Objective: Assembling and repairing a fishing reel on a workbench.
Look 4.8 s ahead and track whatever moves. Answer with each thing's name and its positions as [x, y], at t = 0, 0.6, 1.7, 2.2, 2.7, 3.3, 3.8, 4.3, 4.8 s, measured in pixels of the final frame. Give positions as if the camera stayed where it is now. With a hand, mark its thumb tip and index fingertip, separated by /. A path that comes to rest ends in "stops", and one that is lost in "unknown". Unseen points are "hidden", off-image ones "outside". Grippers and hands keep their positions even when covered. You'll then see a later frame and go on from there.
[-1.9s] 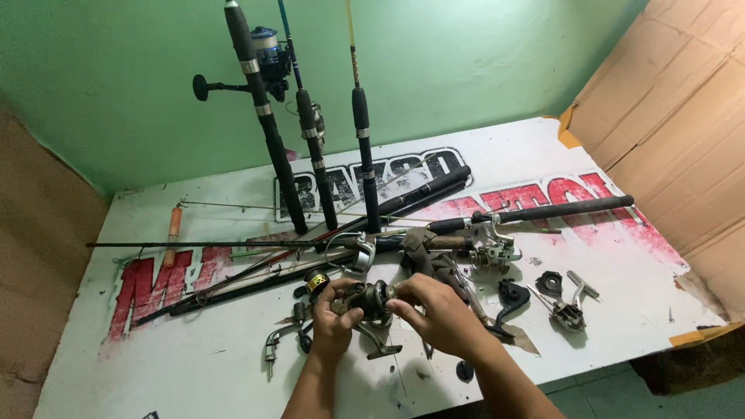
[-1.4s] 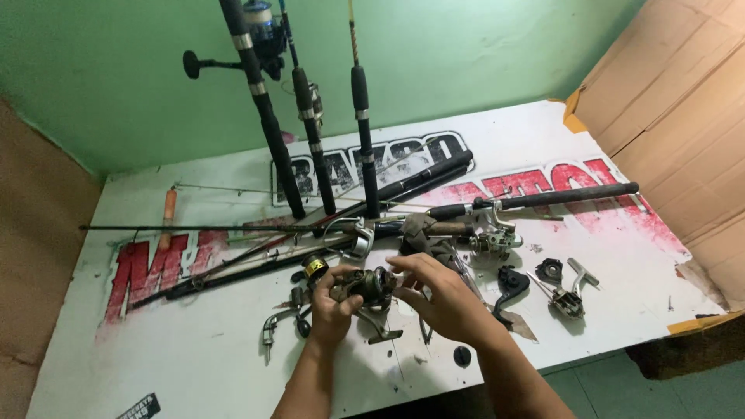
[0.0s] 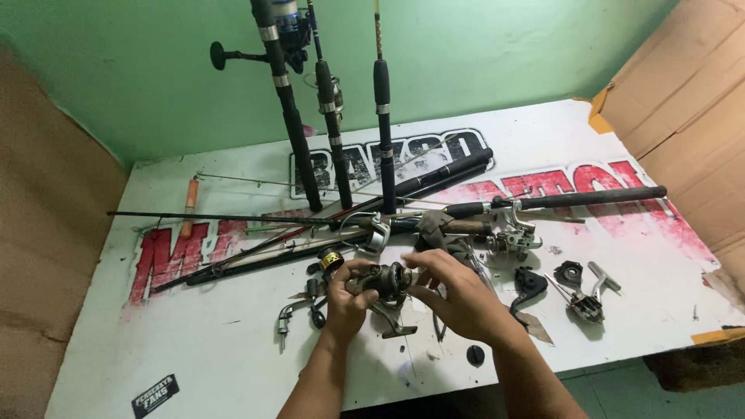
black and silver spinning reel: [384, 283] [382, 282] [381, 281] [380, 284] [379, 280] [378, 279] [380, 282] [378, 277] [383, 255]
left hand: [378, 294]/[373, 266] [375, 289]/[370, 265] [374, 294]/[370, 266] [376, 294]/[374, 267] [385, 297]/[374, 263] [388, 295]/[377, 261] [389, 303]/[383, 263] [384, 298]/[378, 260] [398, 284]/[373, 236]
right hand: [413, 289]/[403, 257] [411, 286]/[407, 270] [405, 285]/[408, 274] [410, 290]/[400, 268] [406, 282]/[400, 263] [406, 278]/[397, 259] [407, 276]/[403, 264] [401, 280]/[397, 261] [415, 260]/[412, 237]

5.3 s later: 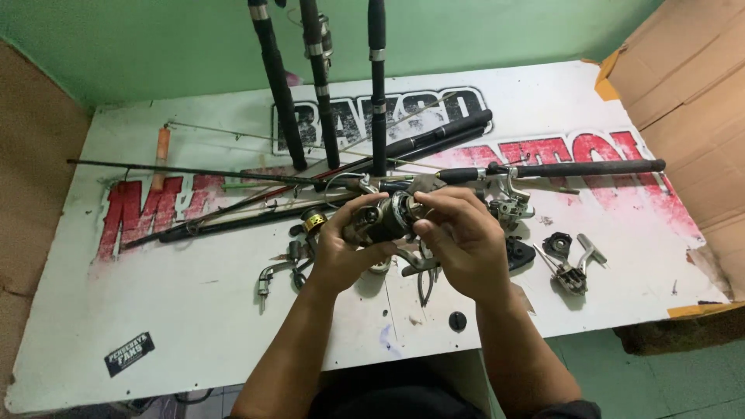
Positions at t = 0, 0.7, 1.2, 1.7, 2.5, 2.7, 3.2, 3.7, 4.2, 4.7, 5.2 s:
black and silver spinning reel: [383, 221] [368, 207] [372, 205] [366, 219] [362, 222] [360, 220] [390, 256] [379, 265] [381, 253] [362, 237] [346, 224]
left hand: [405, 253]/[385, 197] [373, 219]/[365, 210] [367, 214]/[365, 201] [352, 212]/[362, 203] [350, 213]/[360, 203] [350, 212]/[357, 202] [410, 281]/[408, 236] [376, 280]/[387, 232] [371, 262]/[379, 228] [354, 239]/[356, 211] [345, 231]/[329, 200]
right hand: [417, 221]/[418, 194] [410, 238]/[413, 201] [408, 240]/[417, 217] [448, 222]/[416, 200] [418, 229]/[407, 221] [431, 224]/[416, 221] [411, 227]/[407, 226] [404, 255]/[395, 254] [413, 248]/[405, 240] [428, 242]/[411, 235] [401, 254]/[394, 225]

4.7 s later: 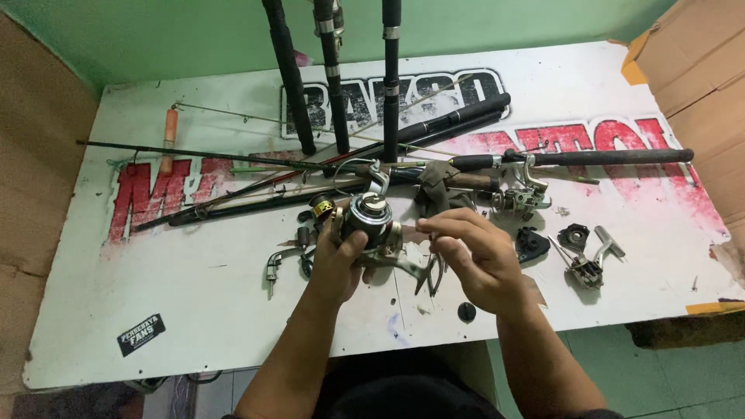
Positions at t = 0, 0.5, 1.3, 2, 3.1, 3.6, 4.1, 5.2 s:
black and silver spinning reel: [369, 227] [353, 214] [371, 214] [340, 209] [341, 228] [340, 230] [339, 233] [350, 224]
gray-brown cloth scrap: [438, 185] [438, 185] [438, 185] [438, 185] [451, 189] [368, 236] [360, 234] [387, 232]
left hand: [361, 230]/[363, 200] [351, 222]/[336, 188] [374, 231]/[368, 192] [318, 202]/[344, 195] [318, 221]/[361, 232] [323, 222]/[358, 211] [319, 223]/[356, 214] [337, 199]/[378, 192]
right hand: [439, 236]/[421, 228] [409, 247]/[402, 217] [422, 233]/[418, 219] [466, 221]/[465, 202] [461, 189]/[460, 183] [368, 244]/[366, 237] [364, 246]/[359, 224] [376, 237]/[378, 233]

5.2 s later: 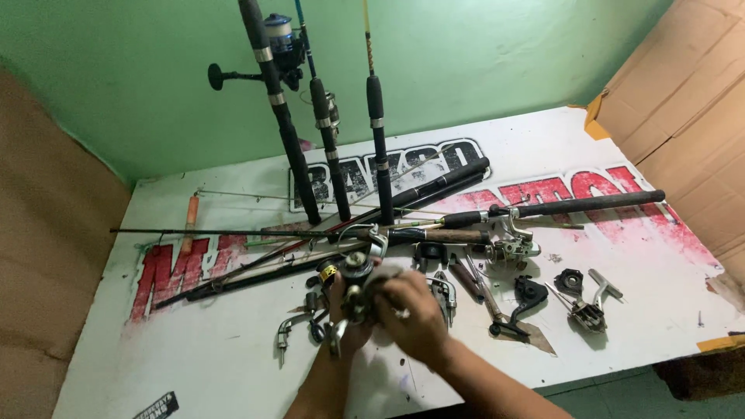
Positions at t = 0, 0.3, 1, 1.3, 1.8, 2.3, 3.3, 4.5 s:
black and silver spinning reel: [355, 287] [369, 282] [363, 281] [367, 282] [366, 281] [369, 284] [368, 286] [367, 279]
left hand: [342, 265]/[377, 256] [353, 264]/[394, 246] [343, 265]/[381, 243] [345, 269]/[376, 241] [349, 267]/[379, 243] [354, 268]/[383, 245] [361, 265]/[386, 245] [359, 267]/[373, 239]
right hand: [378, 296]/[379, 291] [393, 290]/[393, 276] [386, 286]/[385, 271] [388, 287]/[387, 272] [383, 302]/[380, 293] [392, 290]/[390, 275] [386, 295]/[385, 286] [386, 298]/[385, 284]

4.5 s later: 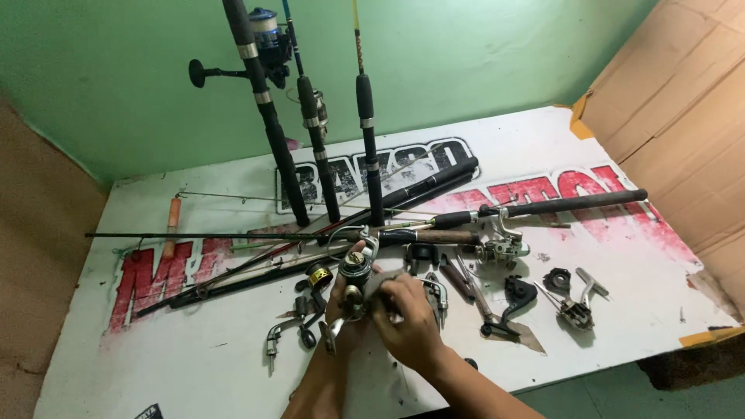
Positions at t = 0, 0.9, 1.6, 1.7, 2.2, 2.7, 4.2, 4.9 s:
black and silver spinning reel: [355, 283] [363, 280] [372, 283] [373, 282] [369, 277] stops
gray-brown cloth scrap: [382, 287] [394, 282] [398, 287] [394, 289] [391, 283] [394, 282] [383, 288] [382, 293]
left hand: [347, 271]/[362, 242] [342, 270]/[369, 256] [392, 320]/[370, 246] [365, 299]/[387, 266] [343, 289]/[388, 260] [368, 288]/[377, 267] [358, 278]/[365, 285] [357, 279]/[363, 263]

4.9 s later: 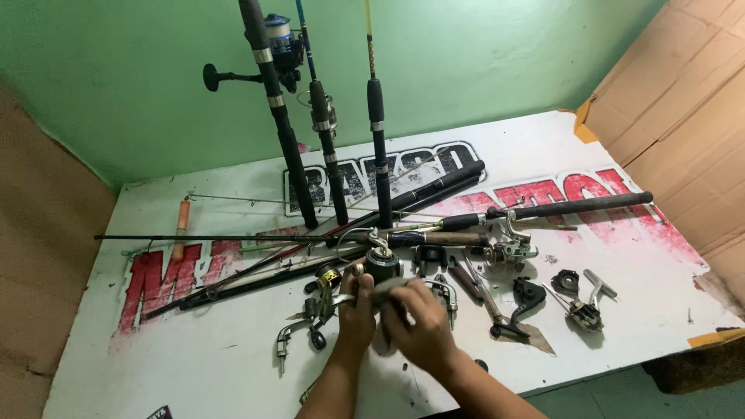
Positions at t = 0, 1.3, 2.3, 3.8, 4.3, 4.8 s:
gray-brown cloth scrap: [391, 291] [388, 288] [407, 276] [396, 295] [410, 272] [403, 290]
right hand: [385, 302]/[382, 291] [384, 305]/[382, 294] [398, 284]/[397, 275] [391, 306]/[390, 299] [408, 294]/[408, 276] [399, 301]/[402, 298]

